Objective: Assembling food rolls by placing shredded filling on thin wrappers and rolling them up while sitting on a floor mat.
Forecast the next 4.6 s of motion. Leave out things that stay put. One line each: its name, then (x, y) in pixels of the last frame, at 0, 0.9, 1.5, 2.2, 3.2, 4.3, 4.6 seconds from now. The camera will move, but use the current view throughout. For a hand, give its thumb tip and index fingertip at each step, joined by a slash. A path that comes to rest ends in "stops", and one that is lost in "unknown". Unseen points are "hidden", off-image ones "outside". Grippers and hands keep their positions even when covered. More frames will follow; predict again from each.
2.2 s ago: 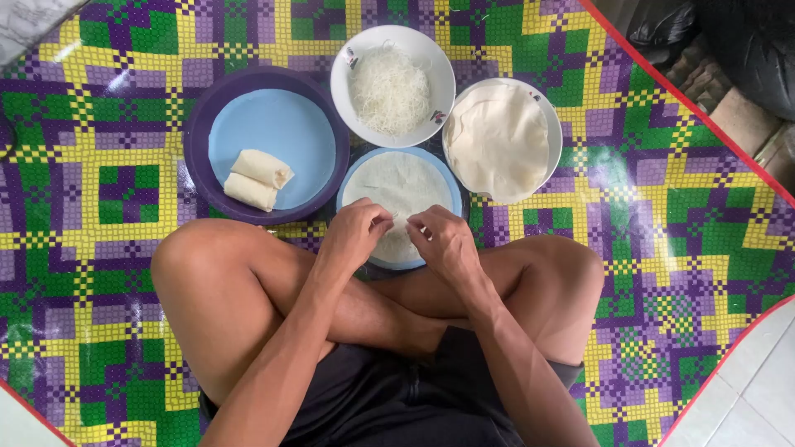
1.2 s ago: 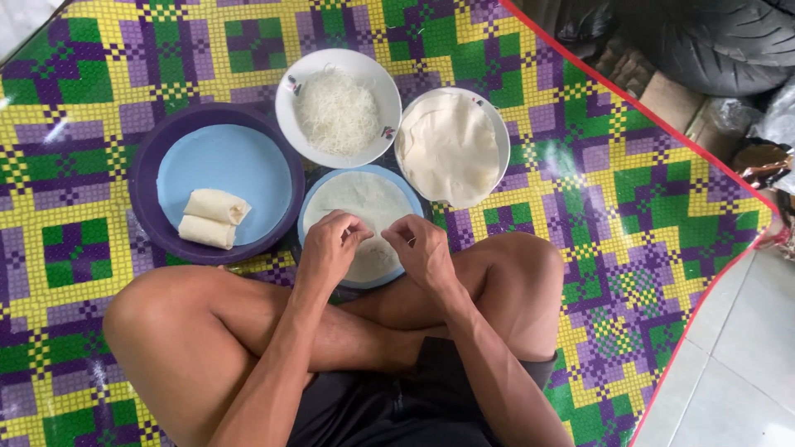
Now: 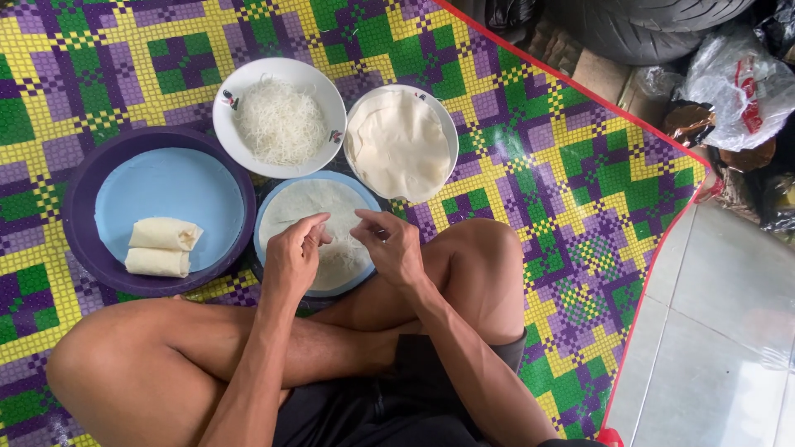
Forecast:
small clump of white shredded filling: (338, 258) (338, 258) (338, 258) (338, 258) (338, 258) (338, 258) (284, 282)
left hand: (322, 225)/(329, 215) (333, 235)/(332, 225) (537, 236)/(541, 219) (665, 348)/(673, 318) (228, 194)/(233, 174) (251, 236)/(259, 217) (290, 281)/(286, 260)
right hand: (354, 232)/(357, 214) (355, 229)/(361, 207) (538, 282)/(521, 243) (629, 342)/(607, 294) (267, 236)/(258, 214) (282, 240)/(278, 243) (303, 270)/(297, 271)

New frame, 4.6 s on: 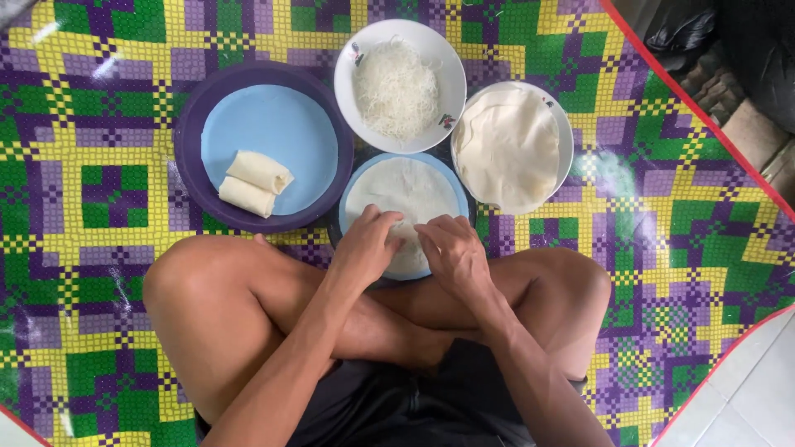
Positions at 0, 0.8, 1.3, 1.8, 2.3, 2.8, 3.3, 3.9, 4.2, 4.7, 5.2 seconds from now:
left hand: (399, 241)/(399, 220) (407, 238)/(400, 232) (391, 207)/(386, 216) (380, 167)/(387, 159) (379, 149)/(385, 141) (383, 160)/(389, 152) (399, 247)/(401, 222) (402, 251)/(401, 235) (403, 248)/(402, 233) (394, 246)/(395, 232) (400, 248)/(399, 227)
right hand: (420, 235)/(414, 234) (419, 234)/(419, 237) (416, 229)/(415, 233) (418, 167)/(429, 163) (415, 151)/(418, 160) (426, 189)/(426, 193) (428, 247)/(427, 239) (423, 249)/(417, 235) stops

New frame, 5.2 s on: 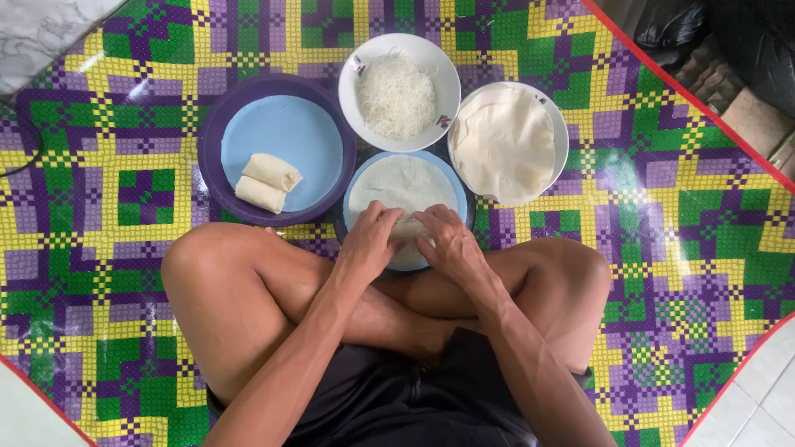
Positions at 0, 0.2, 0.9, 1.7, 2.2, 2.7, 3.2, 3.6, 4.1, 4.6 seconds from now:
small clump of white shredded filling: (406, 231) (407, 234) (407, 230) (390, 233) (390, 233) (390, 233) (390, 233) (410, 235) (392, 233) (392, 233)
left hand: (399, 239)/(398, 220) (403, 235)/(402, 225) (404, 240)/(398, 217) (377, 163)/(379, 159) (354, 126)/(363, 120) (360, 152)/(368, 142) (391, 220)/(397, 205) (402, 232)/(400, 217) (391, 186)/(396, 178) (383, 127)/(367, 90)
right hand: (420, 239)/(414, 221) (423, 237)/(414, 226) (423, 235)/(413, 214) (410, 172)/(410, 162) (385, 117)/(383, 118) (407, 144)/(408, 149) (425, 222)/(423, 223) (424, 231)/(425, 232) (430, 209)/(423, 194) (424, 120)/(432, 92)

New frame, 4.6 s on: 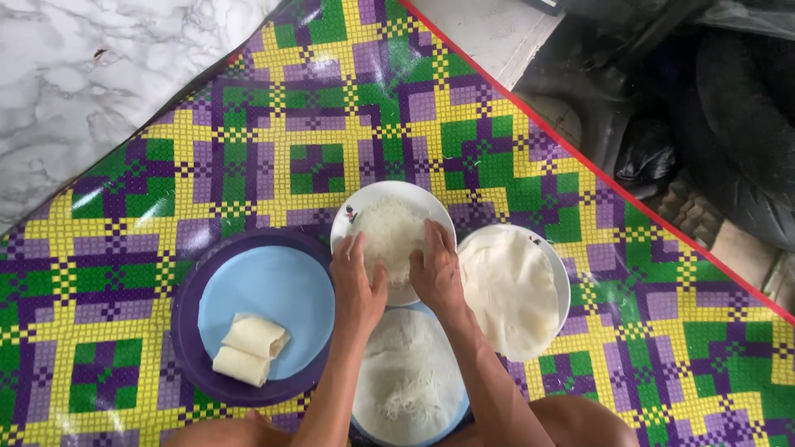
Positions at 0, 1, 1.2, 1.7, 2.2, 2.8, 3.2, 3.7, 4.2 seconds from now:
left hand: (380, 264)/(364, 232) (368, 266)/(369, 250) (365, 258)/(372, 245) (366, 258)/(373, 247) (359, 258)/(368, 247) (366, 264)/(377, 248) (381, 379)/(383, 352) (401, 387)/(399, 364) (400, 392)/(397, 363)
right hand: (420, 254)/(426, 225) (421, 273)/(408, 251) (426, 266)/(419, 251) (405, 269)/(407, 268) (386, 271)/(387, 269) (405, 287)/(403, 288) (421, 382)/(425, 387) (429, 391)/(417, 367) (426, 389)/(420, 371)

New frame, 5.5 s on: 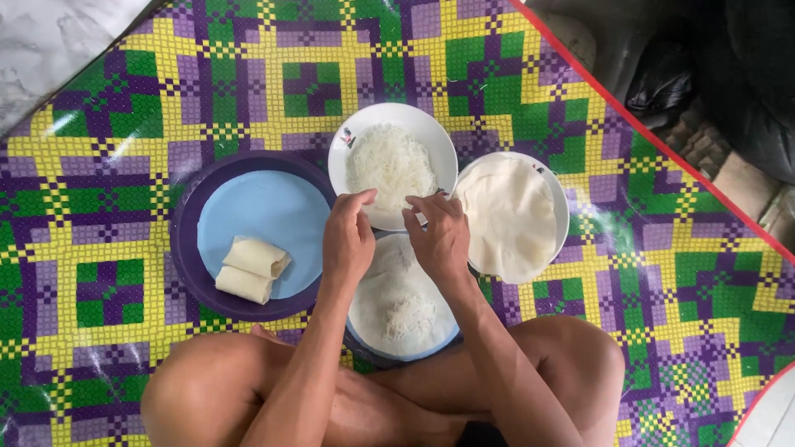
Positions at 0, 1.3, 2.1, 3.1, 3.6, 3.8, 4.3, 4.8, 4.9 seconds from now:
small clump of white shredded filling: (409, 315) (409, 315) (415, 290) (406, 300) (406, 300) (406, 300) (406, 300) (411, 298) (417, 299)
left hand: (360, 216)/(376, 192) (370, 205)/(379, 190) (406, 282)/(404, 269) (392, 220)/(391, 217) (372, 183)/(378, 175) (369, 188)/(376, 179) (390, 238)/(399, 227) (410, 295)/(405, 281) (409, 295)/(405, 288)
right hand: (407, 213)/(408, 202) (426, 235)/(423, 230) (425, 278)/(423, 271) (423, 225)/(422, 218) (408, 180)/(405, 180) (407, 183)/(407, 183) (415, 279)/(410, 275) (422, 300)/(418, 287) (425, 293)/(425, 288)

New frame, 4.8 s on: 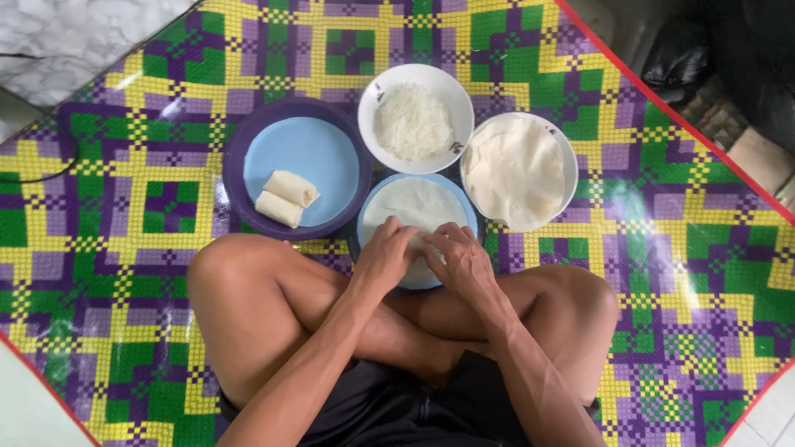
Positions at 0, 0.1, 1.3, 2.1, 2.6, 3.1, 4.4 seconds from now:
left hand: (418, 248)/(415, 236) (417, 250)/(415, 244) (413, 251)/(409, 234) (409, 249)/(409, 236) (401, 233)/(407, 227) (404, 243)/(407, 236) (407, 195)/(411, 183)
right hand: (429, 253)/(426, 242) (432, 246)/(432, 243) (433, 248)/(429, 229) (433, 249)/(421, 231) (426, 249)/(418, 240) (430, 252)/(428, 232) (450, 192)/(449, 185)

